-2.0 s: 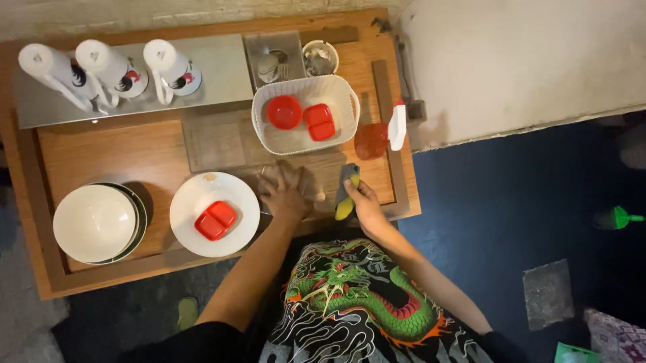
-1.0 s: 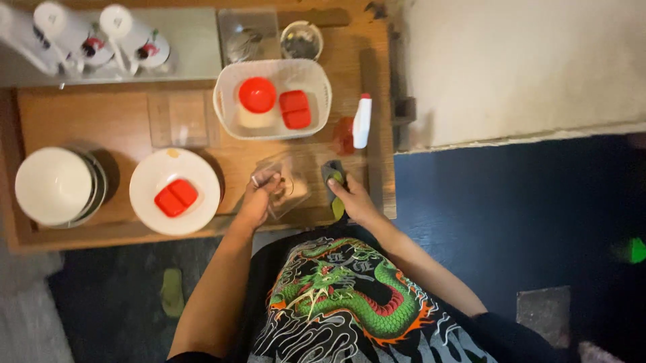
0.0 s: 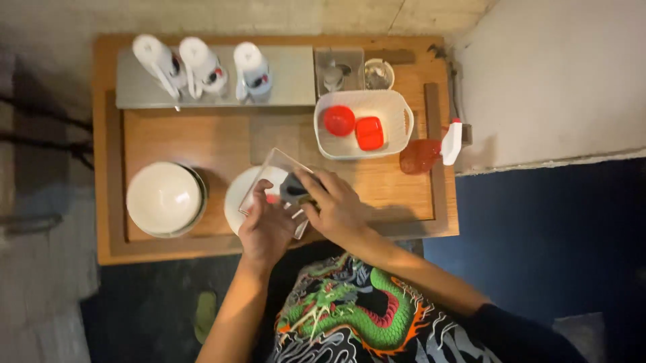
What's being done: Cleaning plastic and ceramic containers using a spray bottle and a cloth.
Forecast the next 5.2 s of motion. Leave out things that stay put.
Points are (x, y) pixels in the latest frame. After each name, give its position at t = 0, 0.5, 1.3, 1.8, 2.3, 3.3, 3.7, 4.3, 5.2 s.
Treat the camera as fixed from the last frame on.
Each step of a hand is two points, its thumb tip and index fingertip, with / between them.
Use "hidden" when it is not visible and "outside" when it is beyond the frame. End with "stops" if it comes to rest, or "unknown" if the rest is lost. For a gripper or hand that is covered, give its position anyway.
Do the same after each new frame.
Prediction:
clear square plastic lid: (281, 192) (249, 189) (243, 176) (225, 177) (219, 179) (226, 212) (234, 211) (186, 183) (192, 191)
grey and yellow cloth: (295, 188) (224, 211) (203, 189) (221, 180) (269, 189) (250, 182) (231, 179) (204, 223) (199, 219)
left hand: (251, 196)/(271, 184) (193, 183)/(249, 164) (201, 189)/(239, 170) (192, 189)/(236, 166) (168, 164)/(217, 162) (189, 215)/(245, 157) (200, 200)/(248, 165) (157, 201)/(187, 137) (138, 188)/(206, 150)
right hand: (304, 203)/(297, 167) (229, 235)/(222, 199) (212, 206)/(201, 168) (230, 193)/(222, 160) (257, 180)/(264, 158) (246, 185)/(255, 168) (237, 189)/(232, 163) (201, 238)/(193, 218) (200, 233)/(190, 210)

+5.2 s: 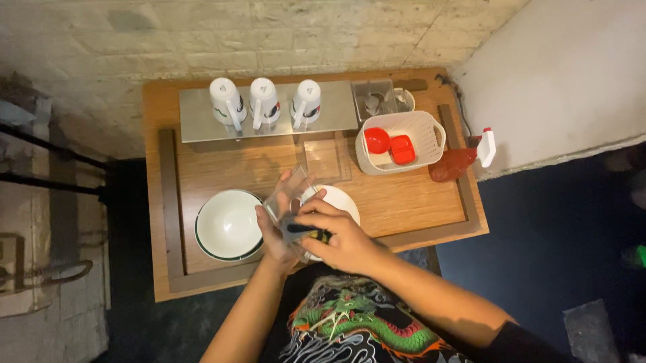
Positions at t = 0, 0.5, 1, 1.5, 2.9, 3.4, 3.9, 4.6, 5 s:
clear square plastic lid: (291, 207) (307, 232) (289, 212) (291, 214) (304, 222) (307, 216) (317, 235) (297, 213) (287, 217)
grey and yellow cloth: (305, 231) (311, 203) (316, 241) (318, 251) (326, 199) (308, 221) (321, 223) (315, 259) (323, 236)
left hand: (254, 206)/(292, 170) (285, 228)/(308, 183) (276, 223)/(271, 176) (285, 230)/(279, 176) (288, 223)/(303, 171) (282, 225)/(307, 177) (295, 228)/(324, 187) (255, 209)/(290, 172) (261, 222)/(280, 175)
right hand: (306, 244)/(296, 223) (314, 213)/(311, 190) (315, 248)/(309, 233) (323, 259)/(313, 239) (327, 206)/(328, 186) (312, 230)/(305, 206) (320, 223)/(318, 202) (322, 266)/(302, 252) (329, 242)/(315, 231)

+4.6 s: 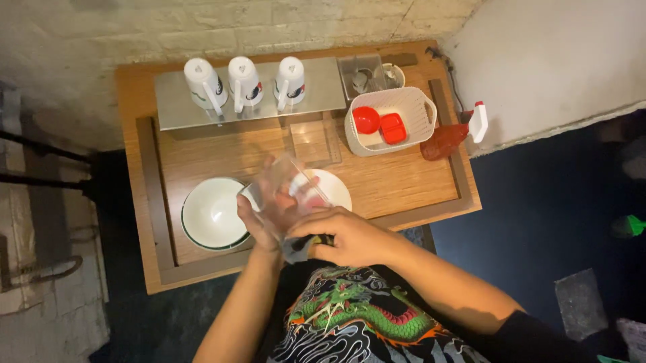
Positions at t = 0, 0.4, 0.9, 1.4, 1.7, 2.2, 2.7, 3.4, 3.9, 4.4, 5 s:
clear square plastic lid: (286, 199) (275, 204) (288, 203) (282, 205) (314, 212) (308, 213) (316, 212) (309, 218) (280, 194) (278, 200) (290, 202)
grey and yellow cloth: (306, 245) (313, 221) (309, 247) (315, 221) (321, 179) (323, 179) (328, 185) (323, 189) (306, 225) (314, 214) (313, 199)
left hand: (240, 197)/(276, 156) (246, 210)/(266, 161) (264, 206)/(279, 161) (258, 206)/(273, 165) (284, 208)/(303, 165) (282, 210)/(302, 162) (309, 216)/(307, 167) (303, 223)/(304, 171) (244, 203)/(270, 150) (248, 212)/(268, 152) (260, 210)/(282, 153)
right hand: (314, 252)/(292, 239) (320, 227)/(305, 216) (318, 258)/(299, 239) (320, 229)/(308, 213) (325, 186)/(317, 163) (323, 186)/(319, 162) (321, 187)/(322, 171) (316, 198)/(320, 183) (314, 245)/(292, 224) (313, 225)/(303, 206) (316, 209)/(310, 184)

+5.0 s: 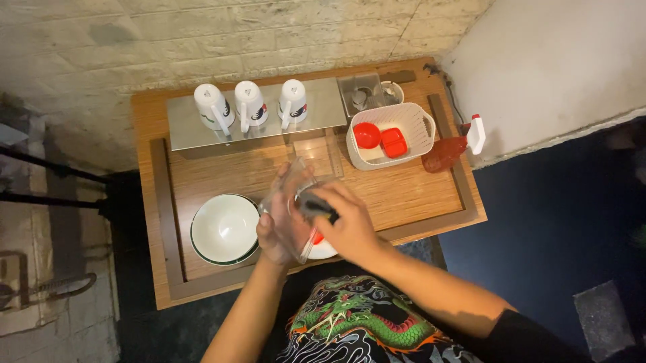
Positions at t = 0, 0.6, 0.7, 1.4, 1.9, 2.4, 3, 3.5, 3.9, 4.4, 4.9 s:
clear square plastic lid: (294, 210) (310, 224) (312, 222) (307, 216) (350, 189) (401, 182) (395, 196) (385, 191) (377, 193) (386, 188) (391, 194)
grey and yellow cloth: (316, 207) (335, 187) (313, 213) (341, 243) (397, 207) (432, 201) (421, 154) (420, 195) (422, 209) (421, 201) (412, 183)
left hand: (265, 216)/(286, 164) (281, 223)/(307, 172) (283, 216)/(307, 173) (271, 207)/(285, 178) (334, 174)/(320, 162) (370, 177)/(387, 165) (363, 197)/(383, 166) (364, 188)/(365, 163) (356, 188)/(358, 164) (370, 189)/(367, 163) (379, 194)/(366, 165)
right hand: (319, 216)/(313, 192) (334, 194)/(334, 173) (317, 219)/(309, 198) (344, 255)/(328, 235) (389, 211)/(386, 192) (426, 197)/(417, 181) (424, 156)/(418, 126) (421, 221)/(415, 185) (434, 228)/(414, 210) (426, 221)/(412, 192) (409, 203)/(400, 167)

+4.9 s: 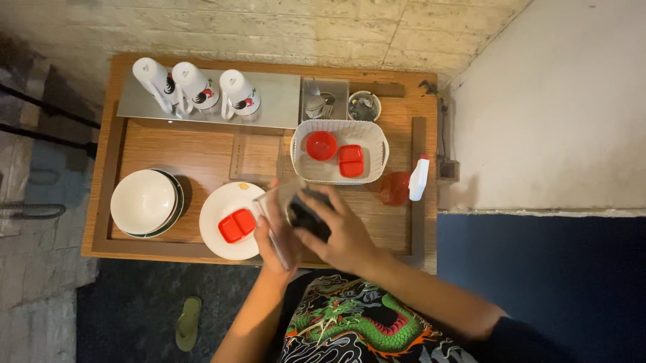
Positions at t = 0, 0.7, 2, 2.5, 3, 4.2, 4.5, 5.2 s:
clear square plastic lid: (288, 220) (309, 224) (314, 214) (284, 188) (299, 203) (287, 184) (281, 190) (312, 217)
grey and yellow cloth: (310, 215) (333, 220) (357, 207) (339, 214) (352, 203) (318, 217) (348, 193) (322, 233)
left hand: (259, 218)/(280, 179) (315, 238)/(293, 184) (289, 220)/(300, 213) (244, 198)/(266, 193) (243, 197)/(283, 198) (234, 197)/(276, 183) (234, 200)/(284, 186) (280, 230)/(318, 213)
right hand: (300, 235)/(300, 194) (329, 214)/(323, 193) (361, 196)/(350, 176) (338, 221)/(323, 191) (348, 199)/(333, 174) (313, 236)/(306, 205) (344, 201)/(340, 169) (318, 254)/(302, 229)

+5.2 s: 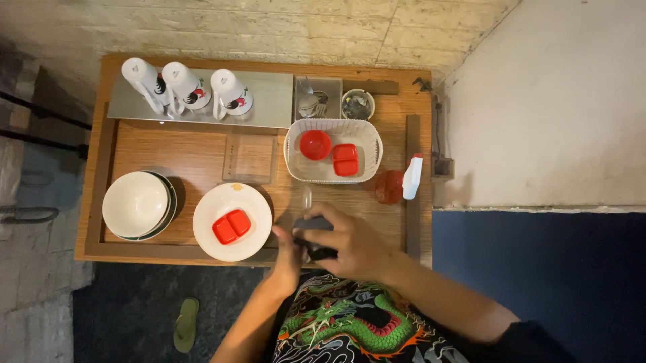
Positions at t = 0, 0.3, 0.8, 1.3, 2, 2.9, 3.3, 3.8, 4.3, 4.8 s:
clear square plastic lid: (306, 222) (316, 221) (317, 236) (312, 234) (337, 223) (330, 219) stops
grey and yellow cloth: (316, 238) (338, 202) (334, 234) (350, 229) (360, 235) (374, 239) (339, 240) (269, 204) (269, 222) (223, 248)
clear plastic box container: (249, 156) (249, 156) (249, 156) (249, 156) (249, 156) (249, 156) (249, 156) (245, 157) (213, 174) (138, 219)
left hand: (275, 235)/(312, 216) (309, 246)/(309, 218) (315, 266)/(307, 247) (301, 253)/(313, 252) (319, 226)/(310, 210) (309, 229)/(310, 220) (229, 176)/(218, 168) (243, 163)/(241, 150) (213, 171)/(217, 152) (125, 234)/(150, 183)
right hand: (313, 258)/(295, 234) (334, 203)/(318, 177) (339, 245)/(316, 224) (345, 213)/(338, 212) (365, 216)/(362, 213) (381, 218)/(380, 209) (339, 228)/(331, 211) (262, 188)/(266, 171) (272, 209)/(276, 177) (221, 236)/(216, 204)

